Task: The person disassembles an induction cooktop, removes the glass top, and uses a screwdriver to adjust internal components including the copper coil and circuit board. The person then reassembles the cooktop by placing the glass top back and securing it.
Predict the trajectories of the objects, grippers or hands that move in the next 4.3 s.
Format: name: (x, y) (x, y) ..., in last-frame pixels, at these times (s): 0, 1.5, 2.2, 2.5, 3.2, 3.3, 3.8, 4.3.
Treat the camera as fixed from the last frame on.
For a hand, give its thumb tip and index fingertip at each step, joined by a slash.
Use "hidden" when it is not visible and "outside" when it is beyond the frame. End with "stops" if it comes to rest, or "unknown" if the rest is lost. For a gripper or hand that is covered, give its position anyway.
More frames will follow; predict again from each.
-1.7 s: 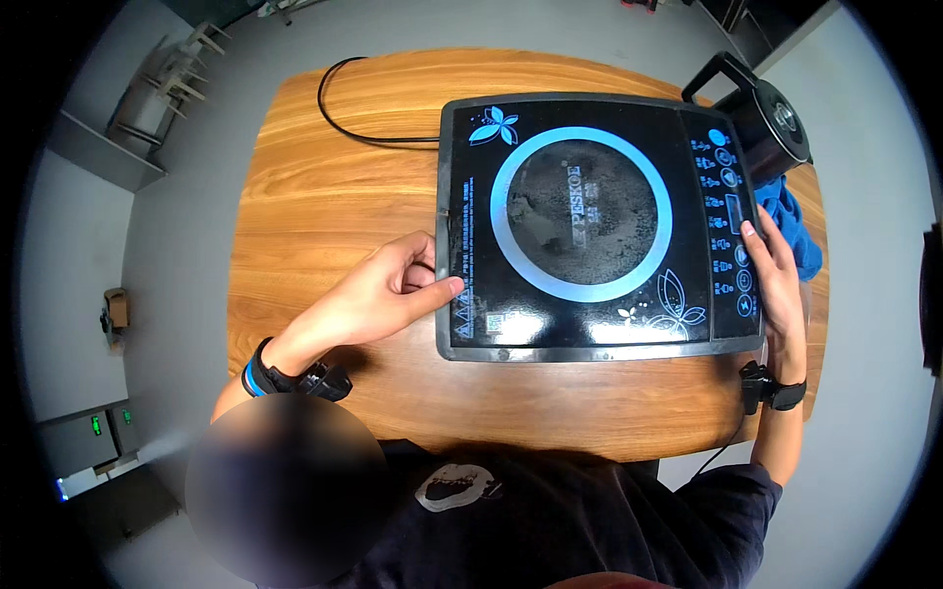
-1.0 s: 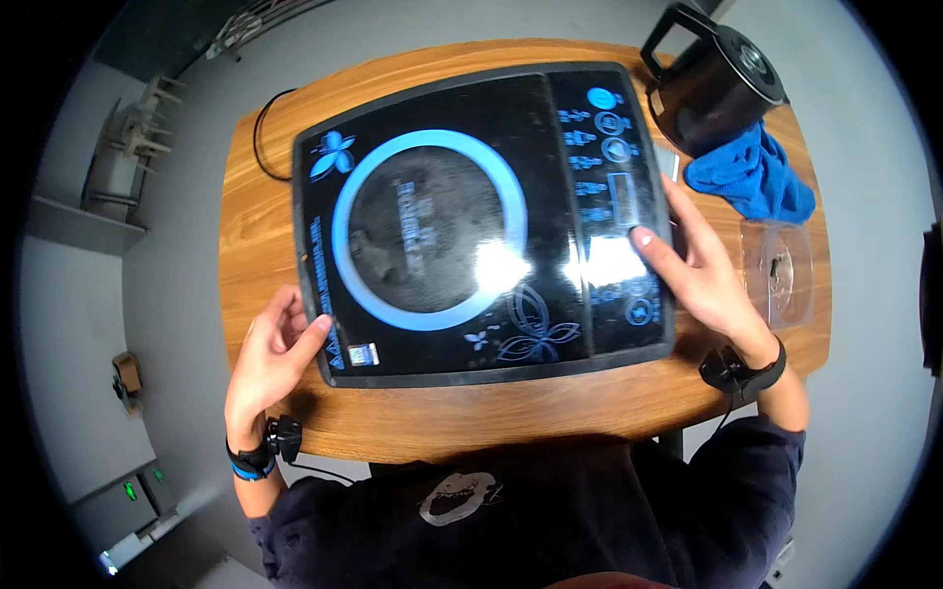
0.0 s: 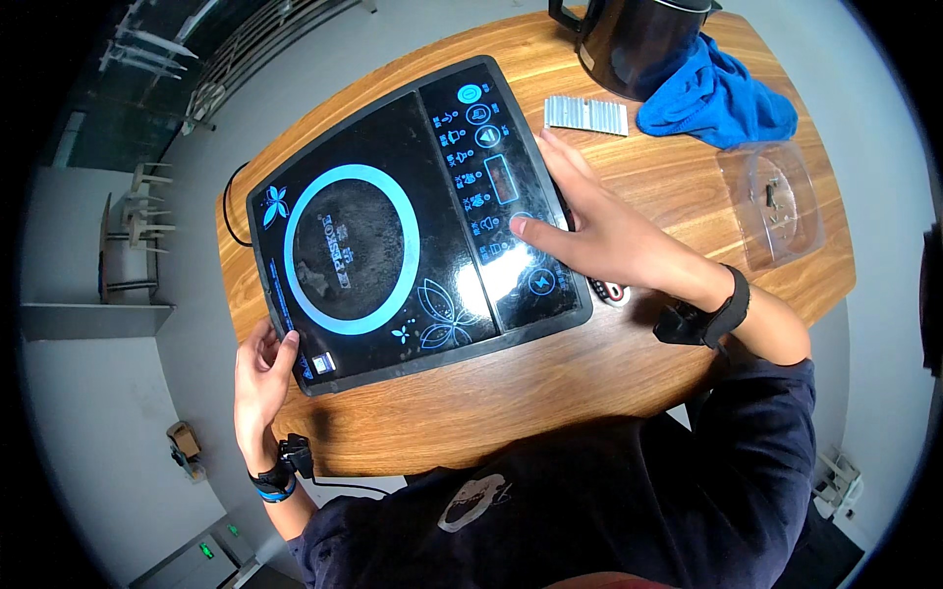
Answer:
black glass cooktop lid with blue ring: (401, 236) (400, 234) (408, 230) (408, 231) (406, 230) (404, 232) (420, 233) (418, 233)
left hand: (292, 332)/(293, 325) (292, 330)/(291, 318) (303, 335)/(301, 318) (302, 338)/(299, 321) (288, 315)/(260, 251) stops
right hand: (515, 230)/(512, 137) (510, 228)/(504, 141) (528, 216)/(519, 131) (529, 212)/(516, 132) (526, 133)/(546, 122) (526, 137)/(552, 126) (568, 106)/(549, 78) (588, 122)/(550, 76)

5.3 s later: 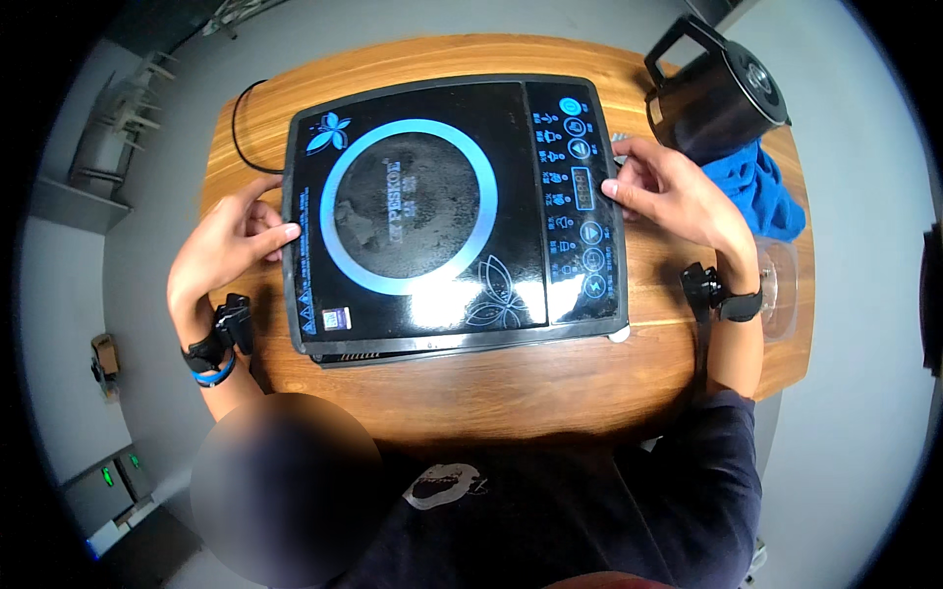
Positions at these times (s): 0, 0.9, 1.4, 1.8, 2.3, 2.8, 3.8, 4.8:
black glass cooktop lid with blue ring: (451, 211) (418, 202) (405, 226) (447, 199) (452, 206) (332, 253) (309, 276) (328, 251)
black cooktop base with electronics: (457, 227) (457, 227) (457, 227) (457, 227) (457, 227) (457, 227) (485, 192) (525, 196)
left hand: (296, 231)/(287, 183) (290, 254)/(262, 210) (284, 276)/(262, 233) (291, 256)/(276, 209) (287, 238)/(275, 190) (231, 279)/(220, 262) (243, 302)/(222, 287) (358, 385)/(423, 307)
right hand: (604, 186)/(606, 162) (561, 178)/(552, 134) (547, 205)/(533, 165) (584, 155)/(578, 120) (591, 168)/(586, 145) (456, 258)/(454, 181) (534, 301)/(519, 285) (624, 281)/(621, 274)

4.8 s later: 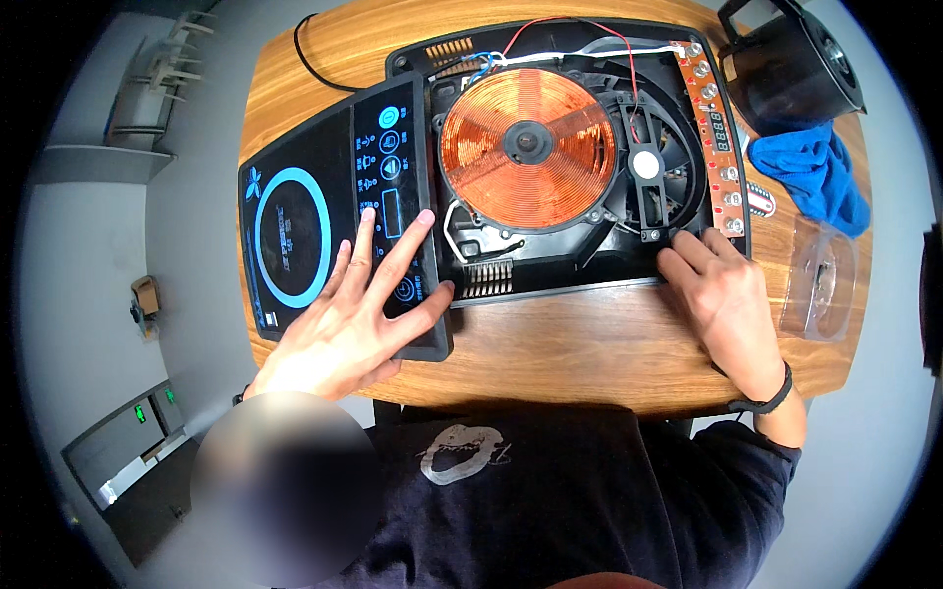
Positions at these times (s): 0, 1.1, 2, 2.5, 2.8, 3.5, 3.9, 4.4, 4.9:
black glass cooktop lid with blue ring: (333, 228) (303, 167) (301, 157) (300, 170) stops
screwdriver with stars-and-stripes handle: (757, 199) (757, 199) (768, 239) (808, 224) (844, 185) (707, 231) (702, 235) (629, 234) (693, 196)
left hand: (373, 367)/(442, 292) (340, 275)/(384, 193) (361, 218)/(381, 141) (450, 261)/(509, 167) (515, 219)/(572, 157) (525, 220)/(570, 155) (529, 221)/(572, 156) (530, 221)/(574, 153) (533, 216)/(574, 147)
right hand: (679, 280)/(676, 272) (677, 308)/(689, 285) (760, 254)/(763, 221) (822, 243)/(826, 221) (867, 228)/(876, 193) (764, 266)/(744, 214) (752, 273)/(738, 226) (690, 312)/(687, 236) (715, 217)/(727, 155)

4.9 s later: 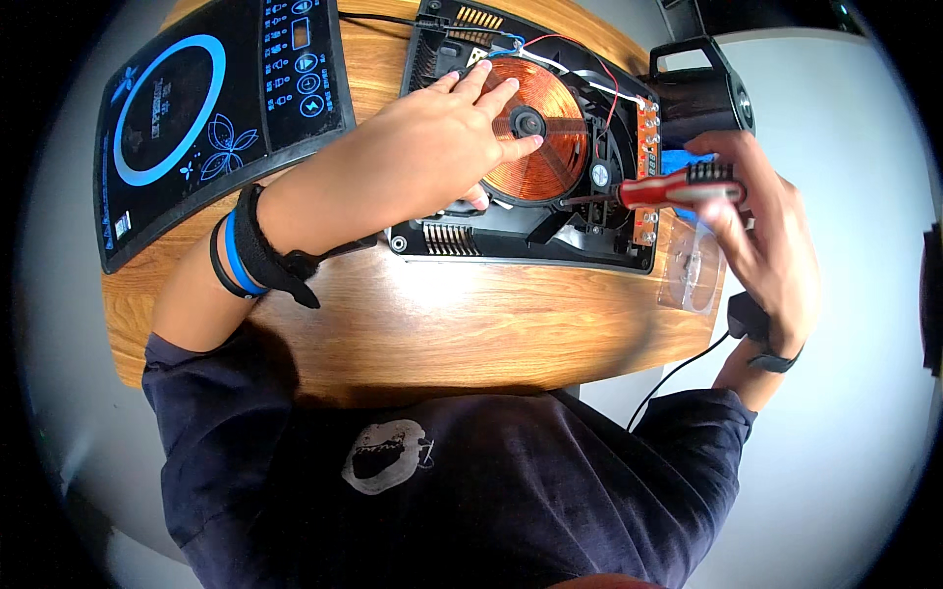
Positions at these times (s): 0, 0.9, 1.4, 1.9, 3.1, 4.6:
screwdriver with stars-and-stripes handle: (666, 190) (667, 177) (672, 199) (685, 191) (724, 227) (629, 285)
round copper induction coil: (526, 125) (526, 125) (526, 125) (526, 125) (518, 125) (533, 151)
left hand: (468, 190)/(530, 131) (474, 191)/(532, 132) (472, 189)/(534, 132) (469, 191)/(531, 132) (475, 143)/(457, 136) (500, 135)/(467, 131)
right hand: (677, 208)/(688, 166) (684, 212)/(697, 165) (692, 215)/(696, 181) (700, 218)/(708, 190) (724, 241)/(739, 245) (580, 147)/(592, 92)

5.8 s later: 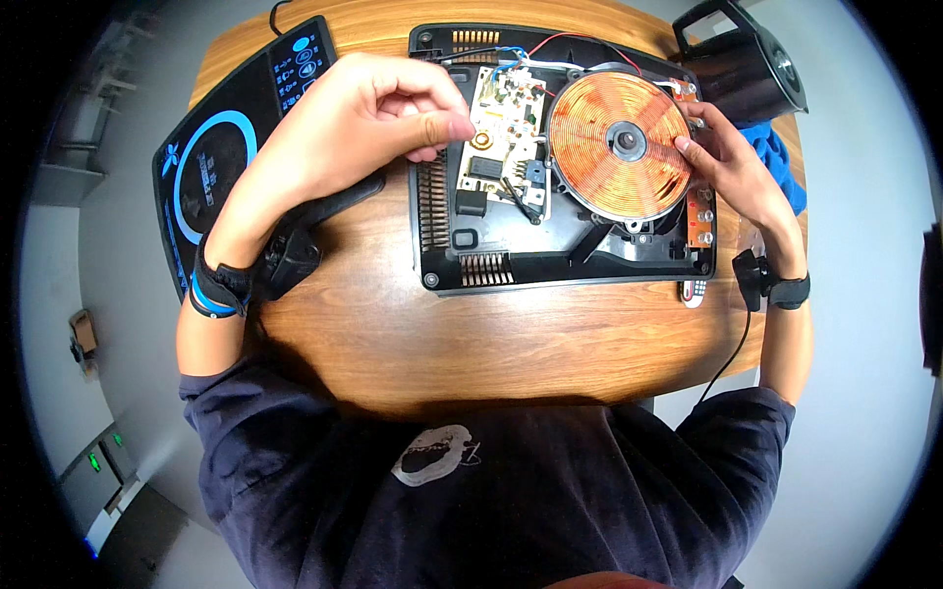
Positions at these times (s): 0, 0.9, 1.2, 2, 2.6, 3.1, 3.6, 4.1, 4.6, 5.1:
silver finned heat sink: hidden hidden hidden hidden hidden hidden hidden hidden (694, 150) (728, 134)
left hand: (462, 127)/(459, 132) (554, 182)/(584, 138) (455, 139)/(456, 98) (446, 113)/(446, 100) (455, 109)/(488, 57) (473, 115)/(496, 63) (497, 217)/(562, 150) (454, 303)/(439, 261) (448, 300)/(483, 264) (442, 274)/(511, 253)
right hand: (677, 138)/(673, 117) (676, 197)/(687, 182) (779, 237)/(783, 240) (762, 254)/(762, 249) (703, 221)/(701, 183) (655, 234)/(639, 131) (712, 176)/(705, 124) (693, 181)/(699, 104) (688, 163)/(692, 104) (739, 162)/(745, 125)

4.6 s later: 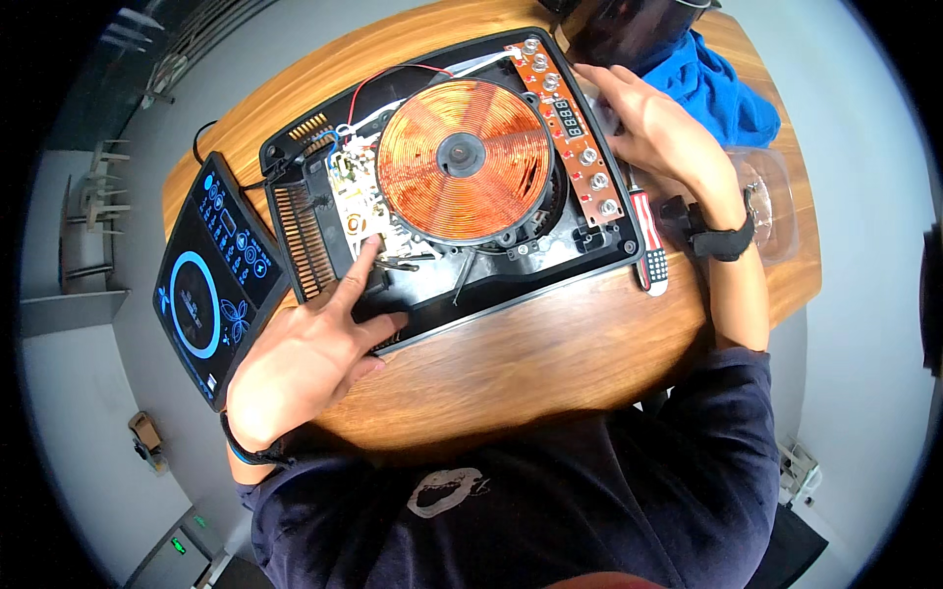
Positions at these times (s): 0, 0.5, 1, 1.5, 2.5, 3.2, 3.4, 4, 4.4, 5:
black cooktop base with electronics: (449, 186) (447, 173) (400, 194) stops
silver finned heat sink: (601, 110) (624, 74) (504, 153) (369, 251) (333, 266) (336, 272) stops
round copper induction coil: (461, 155) (461, 155) (461, 155) (461, 155) (461, 155) (461, 155) (446, 133) (441, 114) (452, 102) (455, 101)
left hand: (372, 365)/(392, 325) (361, 345)/(421, 305) (365, 296)/(372, 207) (350, 276)/(333, 196) (293, 274)/(322, 225) (285, 280)/(319, 229) (289, 283)/(321, 231) stops
right hand: (604, 127)/(573, 59) (652, 101)/(640, 53) (539, 208)/(527, 136) (409, 295)/(372, 224) (434, 260)/(378, 240) (448, 252)/(381, 221) (469, 198)/(396, 149) (514, 175)/(403, 143) (525, 166)/(463, 143) (518, 168)/(466, 141)

